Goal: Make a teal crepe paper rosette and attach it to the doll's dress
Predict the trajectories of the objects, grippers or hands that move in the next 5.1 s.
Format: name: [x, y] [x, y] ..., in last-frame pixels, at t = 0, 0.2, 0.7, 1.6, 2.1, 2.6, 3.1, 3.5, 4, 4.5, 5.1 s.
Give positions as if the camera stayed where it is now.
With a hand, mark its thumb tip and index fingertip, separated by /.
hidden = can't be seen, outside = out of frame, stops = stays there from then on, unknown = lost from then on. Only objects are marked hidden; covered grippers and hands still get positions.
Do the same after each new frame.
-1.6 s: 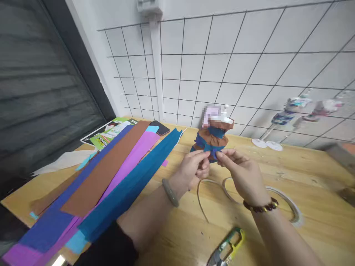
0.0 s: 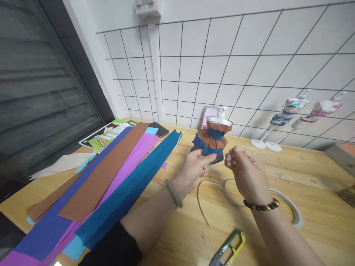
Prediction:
small blue paper flower: hidden hidden [189, 189] [189, 189] [189, 189] [189, 189] [190, 189] [190, 184] [190, 189] [188, 190] [177, 192]
left hand: [218, 154]/[214, 157] [217, 154]/[210, 159] [188, 136]/[185, 138] [221, 108]/[221, 113] [219, 107]/[218, 107] [212, 110]/[211, 97] [191, 189]/[187, 184] [189, 183]/[187, 180] [191, 185]/[187, 168] [189, 185]/[185, 166] [180, 176]/[183, 166]
right hand: [235, 148]/[231, 157] [237, 148]/[233, 156] [241, 147]/[238, 150] [286, 141]/[279, 142] [275, 144]/[271, 143] [270, 145]/[263, 145] [255, 153]/[241, 172] [193, 183]/[192, 180] [190, 186]/[187, 179] [190, 186]/[187, 180] [220, 191]/[229, 199]

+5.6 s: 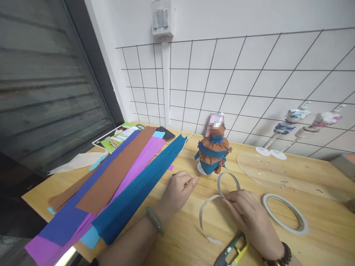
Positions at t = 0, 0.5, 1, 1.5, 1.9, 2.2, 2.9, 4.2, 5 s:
thin, nearly empty tape roll: [229, 187] [226, 193] [235, 189] [226, 196] stops
white tape backing strip: [201, 214] [202, 220] [206, 211] [199, 219] [197, 222] [197, 221] [206, 226] [202, 229] [203, 229]
yellow and green thread snips: [232, 251] [232, 251] [232, 251] [232, 251] [232, 251] [232, 251] [232, 251] [232, 251] [229, 261]
left hand: [197, 178]/[196, 191] [217, 211]/[216, 215] [215, 212]/[216, 212] [214, 207]/[212, 210] [218, 209]/[214, 213] [217, 210]/[213, 214] [215, 209]/[209, 198] [215, 209]/[213, 207] [215, 209]/[214, 203]
right hand: [226, 204]/[224, 200] [223, 208]/[223, 208] [227, 201]/[228, 202] [223, 207]/[215, 198] [220, 214]/[211, 207] [219, 213]/[210, 206] [217, 209]/[213, 210] [215, 203]/[213, 202] [236, 263]/[229, 255]

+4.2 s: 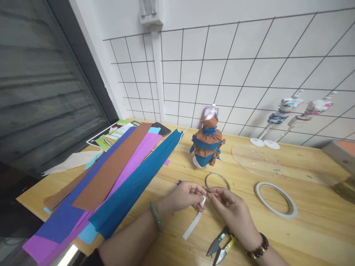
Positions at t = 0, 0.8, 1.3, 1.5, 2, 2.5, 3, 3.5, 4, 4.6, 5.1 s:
white tape backing strip: [196, 219] [197, 219] [198, 221] [198, 222] [199, 224] [198, 226] [197, 226] [203, 223] [200, 225] stops
yellow and green thread snips: [222, 245] [222, 246] [226, 226] [227, 219] [219, 202] [215, 203] [215, 203] [217, 221] [215, 227] stops
left hand: [209, 199]/[207, 198] [209, 200]/[208, 194] [209, 202]/[209, 192] [210, 203]/[210, 194] [214, 206]/[215, 197] [214, 213]/[219, 203] [214, 213]/[217, 201] [208, 202]/[205, 181] [209, 199]/[214, 194] [216, 214]/[222, 214] [214, 206]/[218, 208]
right hand: [209, 194]/[207, 193] [229, 248]/[223, 241] unknown

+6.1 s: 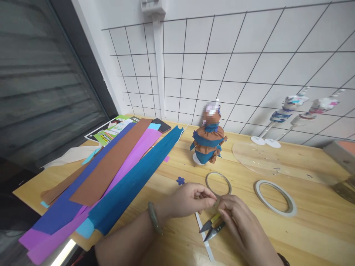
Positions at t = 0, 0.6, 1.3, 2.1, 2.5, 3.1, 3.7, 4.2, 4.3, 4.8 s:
left hand: [216, 202]/[218, 201] [212, 197]/[207, 207] [212, 195]/[202, 209] [222, 203]/[220, 216] [222, 206]/[221, 218] [217, 201]/[215, 212] [215, 211]/[213, 221] [214, 206]/[215, 213] [214, 209]/[214, 216] [215, 212]/[216, 215]
right hand: [221, 212]/[218, 214] [226, 207]/[224, 212] [227, 205]/[225, 210] [225, 208]/[221, 212] [224, 207]/[221, 209] [222, 207]/[216, 203] [219, 208]/[219, 214] [231, 214]/[218, 199] [230, 213]/[217, 199] [228, 210]/[219, 204]

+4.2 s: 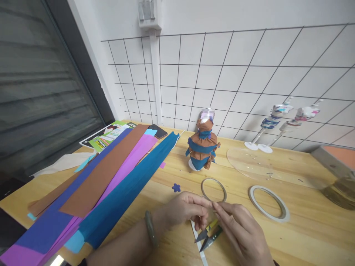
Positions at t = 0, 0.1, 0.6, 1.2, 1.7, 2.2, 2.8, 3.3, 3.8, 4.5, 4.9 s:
left hand: [208, 213]/[209, 221] [208, 217]/[209, 224] [210, 220]/[210, 223] [213, 223]/[224, 229] [208, 217]/[226, 216] [208, 218]/[227, 216] [218, 233]/[230, 221] [192, 161]/[195, 160] [198, 155]/[194, 158] stops
right hand: [225, 222]/[212, 206] [224, 220]/[211, 206] [222, 217]/[213, 211] [225, 221]/[215, 209] [225, 219]/[215, 205] [223, 219]/[212, 205] [227, 212]/[223, 212] [222, 204]/[222, 201] [218, 170]/[213, 167] [203, 164]/[200, 151] [204, 166]/[200, 150]

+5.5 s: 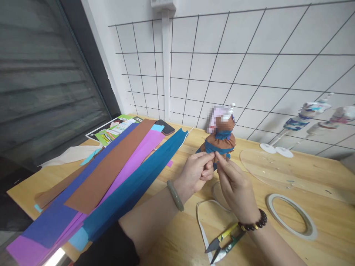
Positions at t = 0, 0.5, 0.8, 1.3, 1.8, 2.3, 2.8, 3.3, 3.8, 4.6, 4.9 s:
small blue paper flower: hidden hidden hidden hidden hidden hidden [184, 191] [204, 181] [215, 172] [216, 174] [220, 166]
left hand: [217, 154]/[209, 162] [217, 153]/[209, 162] [216, 154]/[209, 162] [214, 154]/[208, 163] [217, 155]/[208, 162] [205, 151]/[203, 159] [193, 140]/[201, 148] [196, 146]/[196, 157] [218, 173]/[214, 173] [218, 174]/[216, 171] [212, 158]/[211, 158]
right hand: [219, 170]/[214, 153] [226, 163]/[222, 151] [222, 163]/[218, 153] [224, 162]/[218, 152] [229, 162]/[224, 154] [202, 185]/[203, 193] [189, 188]/[188, 191] [207, 180]/[208, 187] [216, 176]/[216, 175] [220, 171]/[221, 159] [225, 163]/[229, 150]

